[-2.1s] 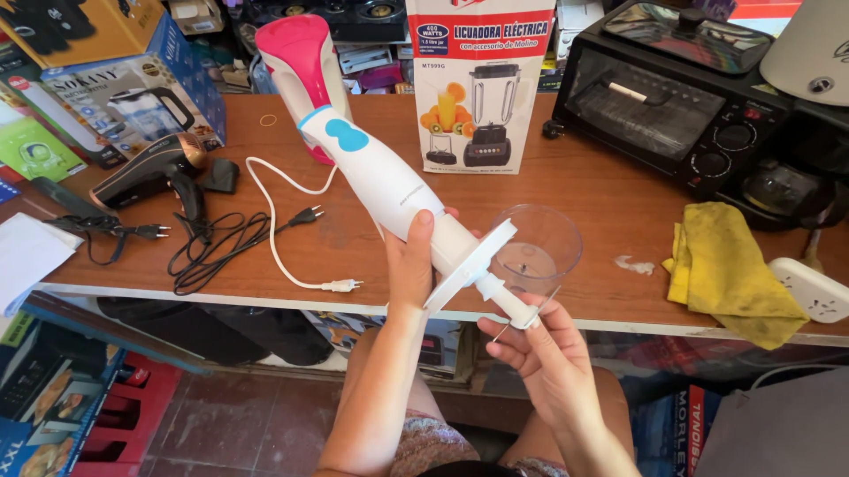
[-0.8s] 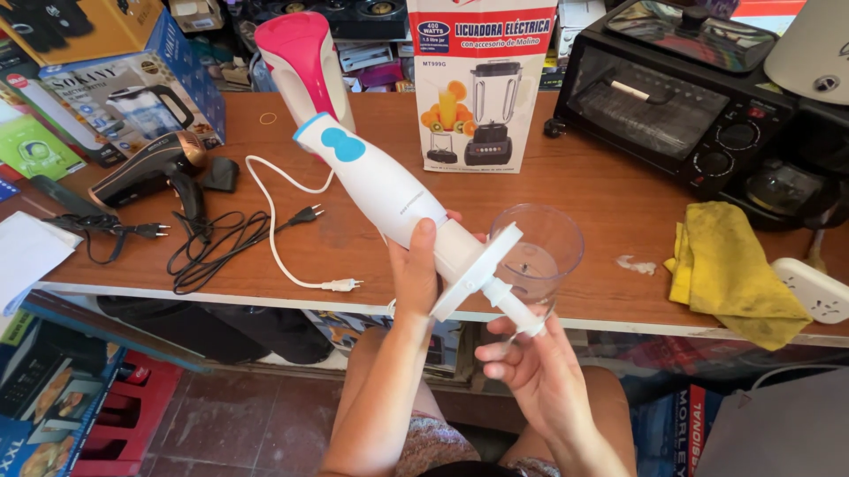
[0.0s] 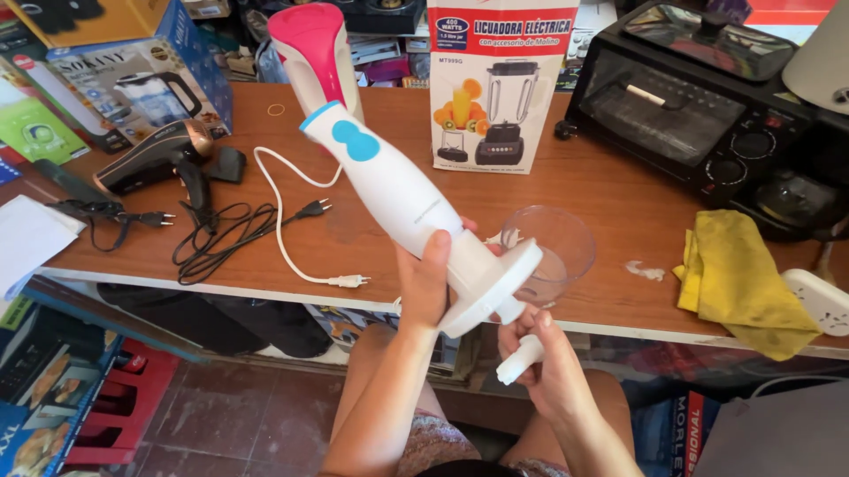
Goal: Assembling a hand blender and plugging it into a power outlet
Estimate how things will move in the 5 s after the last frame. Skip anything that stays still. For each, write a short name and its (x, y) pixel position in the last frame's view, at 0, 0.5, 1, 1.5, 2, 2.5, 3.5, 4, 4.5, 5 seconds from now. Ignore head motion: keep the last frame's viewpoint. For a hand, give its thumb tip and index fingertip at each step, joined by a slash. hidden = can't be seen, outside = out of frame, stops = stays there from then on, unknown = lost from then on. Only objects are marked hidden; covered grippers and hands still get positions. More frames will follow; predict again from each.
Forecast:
white and blue hand blender motor body: (386, 183) (396, 184) (386, 182) (405, 187) (400, 187) (399, 191) (401, 191) (396, 191) (399, 197) (404, 207)
white round chopper lid: (488, 285) (496, 296) (489, 292) (497, 304) (496, 303) (496, 305) (497, 312) (493, 311) (495, 315) (457, 290)
chopper blade with white shaft: (521, 359) (505, 359) (528, 370) (511, 372) (519, 382) (527, 352) (516, 386) (508, 376) (527, 359) (531, 368)
left hand: (448, 231)/(452, 219) (461, 243)/(469, 229) (452, 239)/(458, 226) (469, 250)/(459, 231) (468, 251)/(462, 232) (464, 251)/(457, 231) (469, 258)/(462, 236) (461, 258)/(452, 235) (464, 263)/(463, 242) (414, 230)/(458, 243)
right hand: (542, 315)/(504, 334) (516, 324)/(505, 338) (576, 317)/(495, 341) (518, 331)/(504, 337) (538, 321)/(518, 377) (500, 333)/(526, 316) (525, 323)/(516, 365) (519, 350)/(501, 338) (495, 343)/(529, 342) (499, 363)/(520, 317)

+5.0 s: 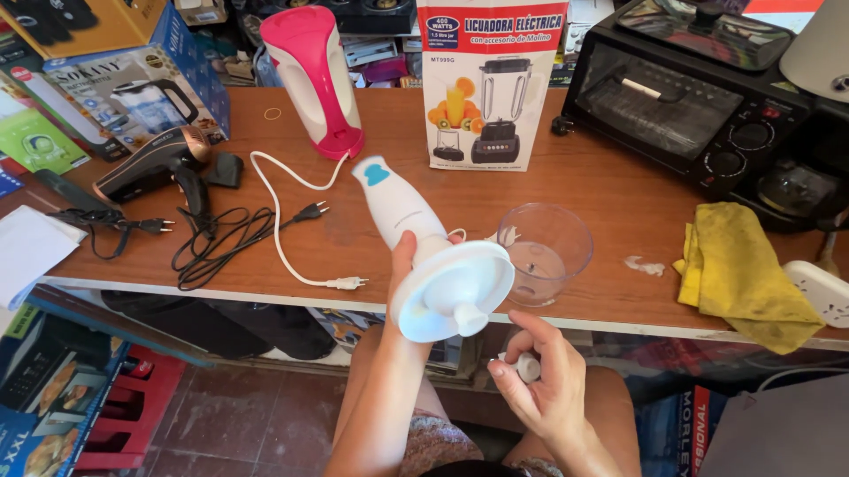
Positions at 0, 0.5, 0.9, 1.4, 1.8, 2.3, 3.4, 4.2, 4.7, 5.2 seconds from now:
white and blue hand blender motor body: (398, 208) (408, 219) (402, 222) (396, 219) (400, 217) (403, 220) (395, 222) (391, 221) (392, 221) (362, 220)
chopper blade with white shaft: (527, 367) (510, 350) (514, 342) (507, 343) (504, 343) (500, 341) (506, 336) (542, 351) (522, 349) (519, 341)
left hand: (409, 231)/(453, 243) (410, 235)/(451, 251) (412, 236)/(449, 254) (416, 236)/(455, 237) (419, 238)/(456, 244) (422, 239)/(458, 242) (421, 242)/(440, 241) (410, 239)/(445, 247) (414, 239)/(442, 244) (407, 248)/(421, 242)
right hand: (495, 362)/(516, 316) (506, 365)/(515, 363) (510, 356)/(525, 341) (502, 357)/(516, 352) (503, 353)/(506, 352) (501, 357)/(501, 350) (495, 342)/(513, 328) (523, 347)/(531, 332) (503, 355)/(518, 334) (510, 355)/(528, 337)

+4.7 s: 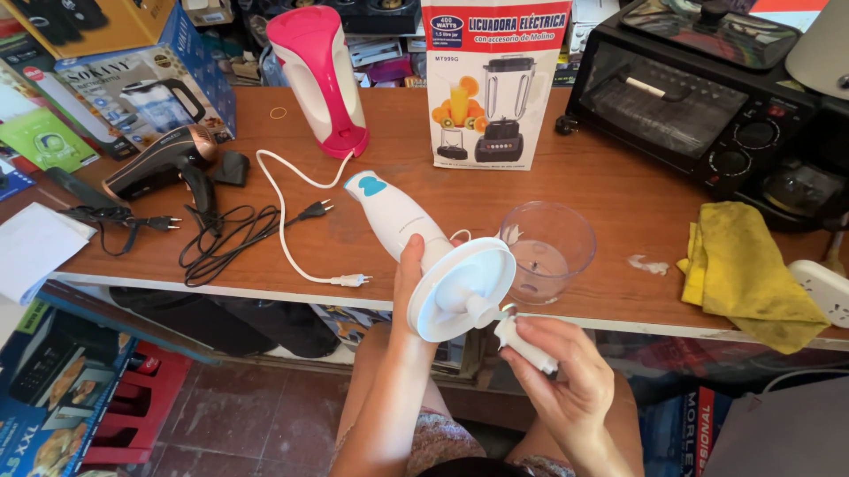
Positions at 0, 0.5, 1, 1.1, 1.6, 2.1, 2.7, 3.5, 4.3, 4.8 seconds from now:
white and blue hand blender motor body: (395, 219) (366, 218) (357, 224) (355, 223) (350, 227) (348, 229) (347, 225) (347, 222) (365, 224) (369, 228)
white round chopper lid: (462, 289) (463, 295) (472, 304) (472, 304) (468, 304) (465, 304) (459, 301) (460, 301) (447, 302) (446, 301)
chopper blade with white shaft: (525, 347) (522, 339) (521, 341) (520, 340) (518, 341) (522, 346) (539, 345) (529, 362) (529, 352) (511, 364)
left hand: (417, 237)/(445, 242) (411, 245)/(425, 239) (420, 256)/(423, 240) (421, 258)/(432, 248) (416, 259)/(426, 246) (414, 260)/(415, 244) (407, 255)/(416, 244) (408, 255)/(429, 248) (392, 251)/(433, 254) (393, 251)/(437, 257)
right hand: (506, 353)/(521, 332) (513, 353)/(531, 335) (507, 350)/(526, 339) (508, 349)/(527, 339) (504, 352)/(521, 330) (515, 351)/(524, 334) (543, 348)/(535, 334) (536, 355)/(509, 352) (513, 365)/(537, 324) (495, 384)/(526, 353)

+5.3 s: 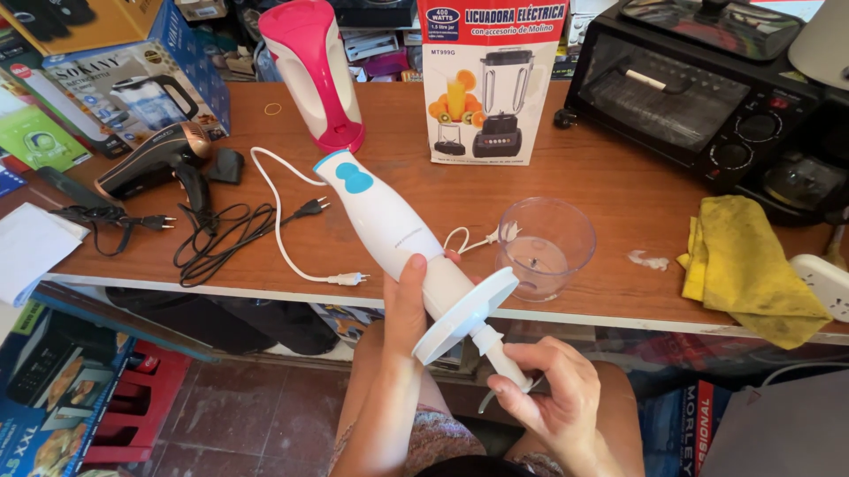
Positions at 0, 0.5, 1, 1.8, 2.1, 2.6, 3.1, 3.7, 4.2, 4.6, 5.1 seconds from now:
white and blue hand blender motor body: (381, 217) (393, 217) (384, 214) (378, 217) (365, 219) (371, 221) (382, 223) (367, 216) (364, 218) (402, 220) (412, 214)
white round chopper lid: (464, 313) (467, 314) (475, 312) (474, 311) (460, 309) (454, 307) (460, 310) (464, 312) (472, 309) (463, 298) (453, 258)
chopper blade with white shaft: (508, 367) (510, 368) (523, 359) (522, 356) (506, 354) (501, 351) (505, 357) (511, 354) (519, 348) (546, 349) (533, 335)
left hand: (421, 255)/(427, 245) (427, 254)/(443, 253) (434, 256)/(439, 245) (429, 258)/(427, 244) (416, 256)/(423, 248) (406, 253)/(422, 250) (414, 254)/(423, 247) (418, 259)/(432, 252) (428, 260)/(428, 244) (420, 243)/(461, 252) (423, 223)/(468, 227)
right hand: (492, 380)/(510, 354) (486, 378)/(503, 353) (526, 374)/(540, 343) (530, 380)/(543, 343) (496, 378)/(509, 348) (490, 376)/(506, 337) (486, 361)/(507, 342) (495, 360)/(508, 345) (507, 349)/(515, 338) (510, 345)/(531, 329) (512, 332)/(514, 324)

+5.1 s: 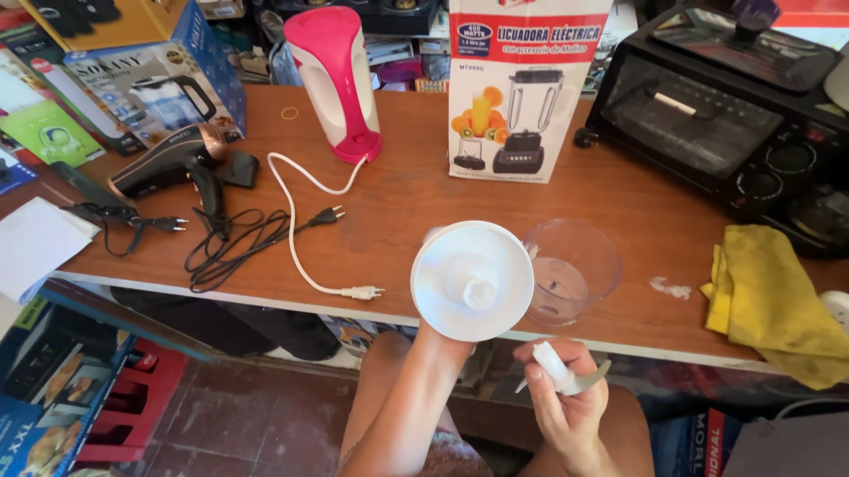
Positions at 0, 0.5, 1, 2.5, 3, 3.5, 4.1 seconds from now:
white and blue hand blender motor body: (434, 236) (433, 233) (436, 240) (409, 181) (430, 189) (406, 201) (406, 201)
white round chopper lid: (472, 281) (484, 273) (513, 313) hidden hidden (701, 389) (704, 398)
chopper blade with white shaft: (557, 370) (546, 361) (548, 370) hidden hidden (770, 432) (771, 446)
left hand: (443, 244)/(489, 250) (459, 237)/(496, 239) (480, 266)/(472, 253) (434, 203)/(409, 209) (452, 210)/(415, 218) (511, 309)/(474, 229) (561, 341)/(522, 248)
right hand: (535, 365)/(536, 356) (515, 338)/(530, 351) (496, 353)/(529, 368) unknown

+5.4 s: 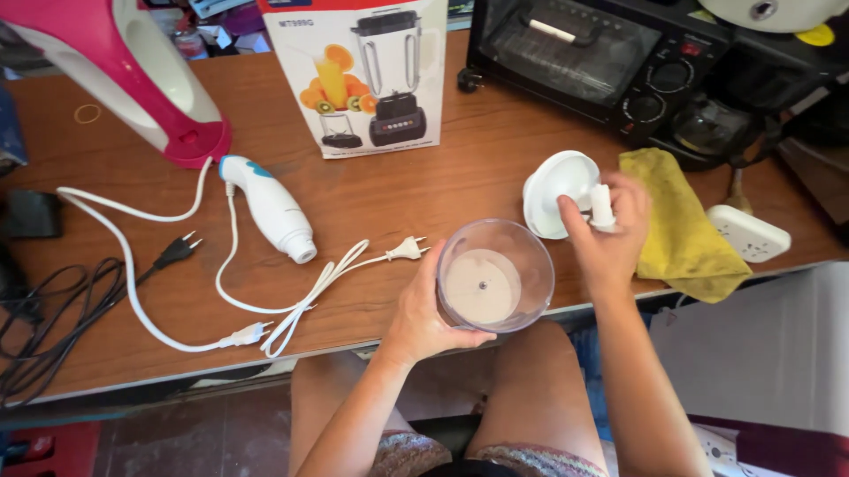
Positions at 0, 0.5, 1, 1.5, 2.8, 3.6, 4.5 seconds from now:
chopper blade with white shaft: (601, 208) (572, 244) (574, 252) (495, 285) stops
left hand: (487, 340)/(437, 242) (489, 341)/(440, 238) (490, 341)/(440, 235) (493, 343)/(450, 242) stops
right hand: (558, 200)/(596, 212) (550, 249)/(563, 226) (626, 250)/(582, 224) (512, 298)/(512, 265) (496, 293)/(502, 283) (506, 278)/(505, 255) (500, 286)/(499, 253)

